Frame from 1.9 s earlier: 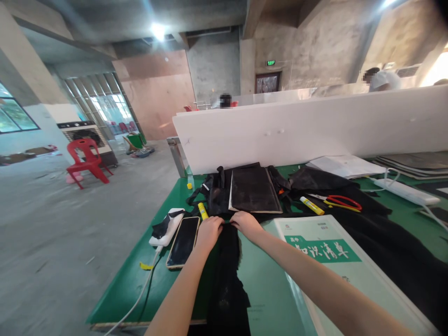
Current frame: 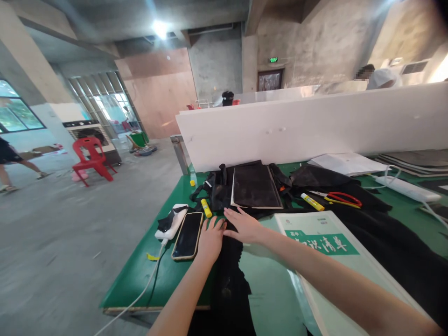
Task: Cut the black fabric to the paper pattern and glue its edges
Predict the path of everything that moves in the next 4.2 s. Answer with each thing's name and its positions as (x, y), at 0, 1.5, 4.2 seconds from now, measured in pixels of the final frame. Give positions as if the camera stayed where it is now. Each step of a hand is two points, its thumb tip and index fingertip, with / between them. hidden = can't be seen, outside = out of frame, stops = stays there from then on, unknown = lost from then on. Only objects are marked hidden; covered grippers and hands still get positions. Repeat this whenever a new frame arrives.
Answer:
black fabric strip: (230, 276) (231, 274) (234, 318)
left hand: (222, 232)/(228, 224) (221, 229)/(227, 226) outside/(224, 324)
right hand: (225, 239)/(224, 219) (225, 205)/(227, 215) (221, 249)/(224, 230)

